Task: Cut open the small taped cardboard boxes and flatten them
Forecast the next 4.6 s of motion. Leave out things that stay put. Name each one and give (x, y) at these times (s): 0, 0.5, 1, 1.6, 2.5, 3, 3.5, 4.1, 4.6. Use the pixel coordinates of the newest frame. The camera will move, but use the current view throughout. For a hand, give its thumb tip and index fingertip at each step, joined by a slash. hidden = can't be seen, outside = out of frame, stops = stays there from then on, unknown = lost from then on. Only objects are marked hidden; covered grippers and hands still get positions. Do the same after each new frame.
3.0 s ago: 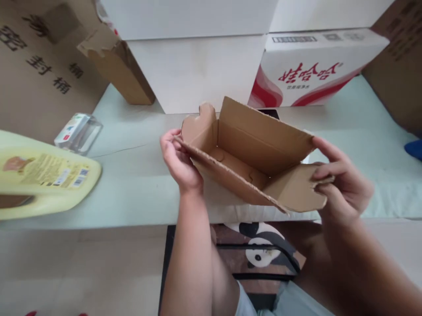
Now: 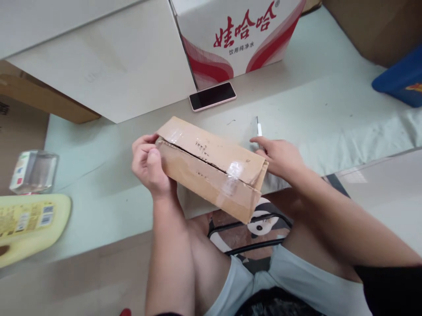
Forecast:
small brown cardboard box: (211, 169) (202, 151) (210, 149) (211, 149) (206, 152) (186, 157) (203, 152) (217, 134) (211, 132)
white utility knife: (259, 132) (290, 125) (310, 149) (302, 155) (263, 136) (254, 131) stops
left hand: (155, 150)/(159, 157) (151, 145)/(155, 154) (163, 149)/(163, 133) (166, 153)/(170, 136) (156, 154)/(159, 148) (115, 165)/(131, 165) (127, 149)/(148, 145) (154, 142)/(169, 138) (172, 145)/(176, 148)
right hand: (259, 151)/(251, 144) (291, 136)/(283, 123) (333, 148)/(307, 150) (306, 148)/(284, 159) (257, 147)/(252, 135) (243, 173)/(229, 164) (250, 180)/(248, 124) (245, 166)/(253, 128) (251, 150)/(272, 112)

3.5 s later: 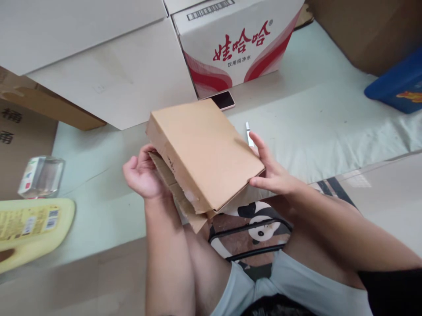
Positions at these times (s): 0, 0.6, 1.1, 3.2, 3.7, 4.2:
small brown cardboard box: (203, 158) (216, 140) (211, 139) hidden (221, 168) (209, 132)
left hand: (133, 155)/(152, 151) (158, 149)/(171, 145) (174, 151)/(178, 154) unknown
right hand: (248, 185)/(245, 131) (244, 171)/(250, 135) (249, 155)/(268, 119) unknown

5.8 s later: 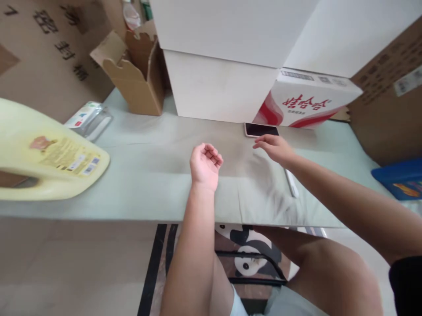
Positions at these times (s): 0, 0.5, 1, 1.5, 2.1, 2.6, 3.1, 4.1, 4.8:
small brown cardboard box: (135, 75) (135, 75) (156, 103) (262, 167) (270, 163) (267, 168) (266, 168) (246, 124) (270, 147)
left hand: (204, 142)/(210, 149) (179, 145)/(183, 148) (119, 166)/(126, 171) (193, 146)/(216, 143) (262, 152)/(248, 151) (258, 146)/(251, 136) (243, 149)/(253, 142) unknown
right hand: (257, 144)/(254, 145) (145, 111)/(132, 97) (175, 131)/(169, 127) (293, 173)/(290, 166) (317, 175)/(331, 152) (324, 175)/(312, 168) (318, 175)/(307, 169) (286, 180)/(282, 160) (318, 171)/(324, 154)

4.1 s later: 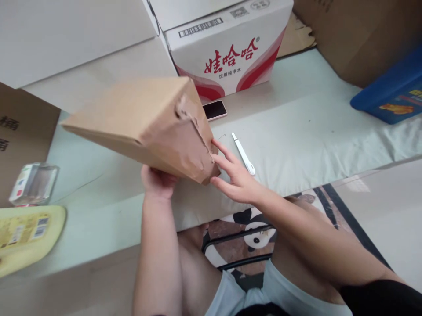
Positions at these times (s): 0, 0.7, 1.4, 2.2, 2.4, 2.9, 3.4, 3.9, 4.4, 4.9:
small brown cardboard box: (158, 127) (211, 135) (205, 133) (188, 142) (187, 143) (189, 144) (186, 144) (186, 145) (186, 149) (185, 153)
right hand: (211, 179)/(203, 155) (238, 156)/(242, 131) (231, 156)/(223, 136) (215, 163)/(196, 156) (214, 165)/(201, 161) (217, 165)/(202, 162) (212, 168)/(192, 160) (206, 177)/(189, 169) (235, 159)/(228, 153) (242, 161)/(236, 150)

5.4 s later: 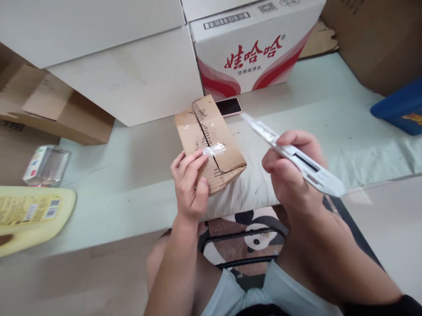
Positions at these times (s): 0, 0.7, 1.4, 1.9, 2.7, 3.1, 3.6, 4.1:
small brown cardboard box: (210, 145) (206, 147) (211, 145) (217, 147) (185, 144) (197, 144) (212, 144) (214, 140)
white utility knife: (295, 156) (251, 177) (255, 181) (258, 192) (257, 153) (256, 151) (254, 154) (254, 154)
left hand: (203, 177)/(210, 158) (205, 178)/(212, 159) (205, 178)/(211, 159) (218, 195)/(202, 156) (151, 169)/(129, 146) (155, 165)/(148, 152) (179, 161)/(168, 157) (170, 159)/(172, 154)
right hand: (274, 159)/(273, 147) (237, 176)/(229, 170) (240, 178)/(231, 174) (238, 189)/(226, 182) (243, 168)/(254, 146) (244, 166)/(241, 156) (243, 167)/(239, 153) (237, 173)/(238, 157)

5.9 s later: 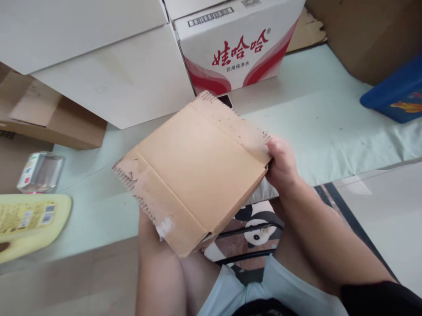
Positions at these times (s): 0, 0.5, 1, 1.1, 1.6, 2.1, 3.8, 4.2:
small brown cardboard box: (194, 171) (176, 147) (281, 85) (321, 61) (301, 36) stops
small brown cardboard box: (54, 112) (54, 112) (54, 112) (54, 112) (54, 112) (54, 112) (198, 181) (199, 171)
right hand: (266, 138)/(247, 144) (249, 139)/(252, 128) unknown

